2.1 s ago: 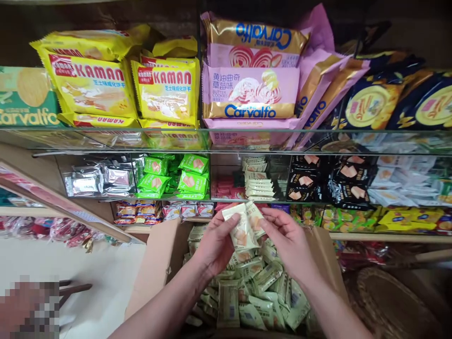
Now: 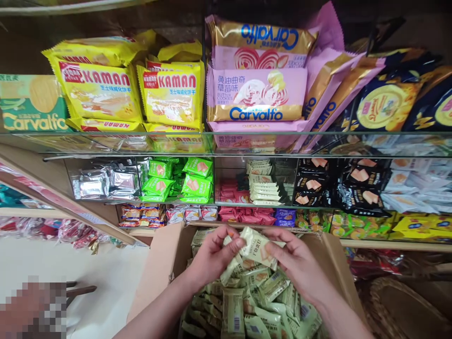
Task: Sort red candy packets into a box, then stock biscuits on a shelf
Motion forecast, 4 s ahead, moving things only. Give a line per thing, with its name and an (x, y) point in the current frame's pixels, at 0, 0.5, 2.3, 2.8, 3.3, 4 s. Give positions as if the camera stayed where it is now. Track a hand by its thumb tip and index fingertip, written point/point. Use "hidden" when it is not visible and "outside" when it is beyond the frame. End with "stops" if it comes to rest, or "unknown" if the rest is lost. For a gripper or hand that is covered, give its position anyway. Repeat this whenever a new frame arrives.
pale green biscuit packet: (232, 267) (225, 256) (206, 283) (209, 277) (215, 261) (246, 257)
left hand: (241, 240)/(237, 243) (241, 229)/(236, 247) (212, 258)/(219, 271) (212, 252)/(222, 264) (216, 255)/(217, 238) (241, 238)/(239, 238)

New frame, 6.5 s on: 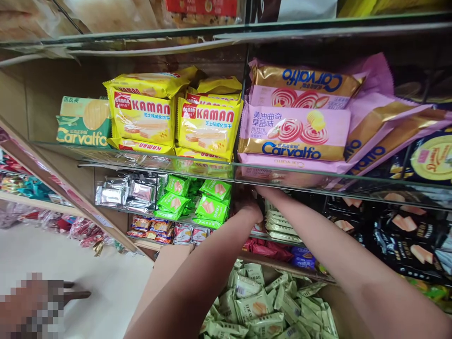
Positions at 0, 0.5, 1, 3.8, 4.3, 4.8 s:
left hand: (261, 221)/(255, 204) (262, 214)/(258, 209) (259, 215)/(255, 201) (255, 212)/(252, 198) (260, 208)/(252, 199) (258, 183)/(259, 177)
right hand: (247, 175)/(246, 171) (249, 175)/(246, 174) (262, 190)/(261, 189) unknown

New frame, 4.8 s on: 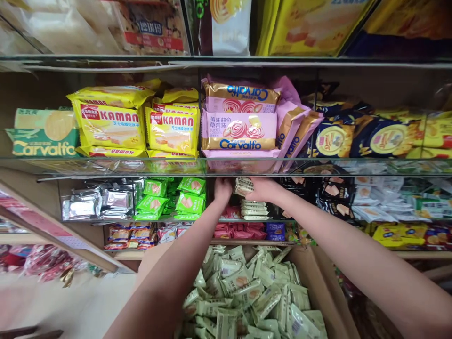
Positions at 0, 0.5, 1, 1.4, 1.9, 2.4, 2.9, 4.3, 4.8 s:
pale green biscuit packet: (244, 186) (240, 225) (237, 258) (239, 264) (246, 241) (231, 192) hidden hidden hidden
pale green biscuit packet: hidden hidden hidden hidden (244, 321) (236, 323) (227, 322) hidden hidden
left hand: (230, 178)/(231, 173) (233, 225)/(232, 213) (231, 249)/(231, 245) (223, 246)/(227, 256) (239, 294)/(247, 255) (231, 295)/(236, 272) (226, 308)/(229, 293) stops
right hand: (248, 196)/(244, 179) (242, 242)/(234, 220) (246, 252)/(242, 243) (247, 256)/(247, 255) (248, 230)/(248, 219) (232, 198)/(230, 187) (222, 197)/(219, 191) unknown

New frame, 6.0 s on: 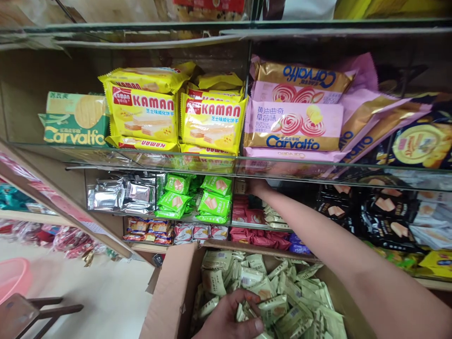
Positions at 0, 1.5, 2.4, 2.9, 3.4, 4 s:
pale green biscuit packet: hidden (291, 312) (265, 199) (247, 197) stops
left hand: (262, 328)/(259, 306) (291, 314)/(293, 310) (253, 297)/(254, 298) (252, 302)/(252, 301) stops

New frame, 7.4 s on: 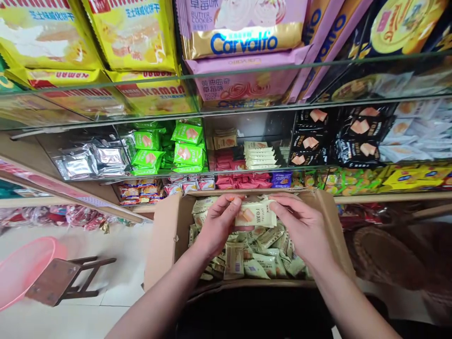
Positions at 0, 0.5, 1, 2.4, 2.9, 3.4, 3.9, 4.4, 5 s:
pale green biscuit packet: (254, 214) (257, 211) (259, 207) (268, 208) (249, 217) (242, 198) (248, 194) (247, 193) (243, 196)
pale green biscuit packets: hidden (255, 224) (257, 222) (248, 238) (243, 234) (246, 221) (250, 223) (246, 222) (240, 221)
left hand: (240, 203)/(242, 201) (233, 202)/(235, 209) (241, 204)/(244, 215) (241, 218)/(248, 230) (237, 209)/(248, 219) (218, 197)/(239, 198) (221, 187)/(242, 192) (224, 182)/(241, 190) (227, 186)/(243, 196)
right hand: (275, 206)/(270, 200) (273, 201)/(269, 200) (279, 200)/(274, 199) (274, 210)/(270, 205) (262, 222)/(260, 204) (271, 202)/(274, 187) (272, 207)/(280, 181) (268, 206)/(271, 182) (261, 211)/(260, 193)

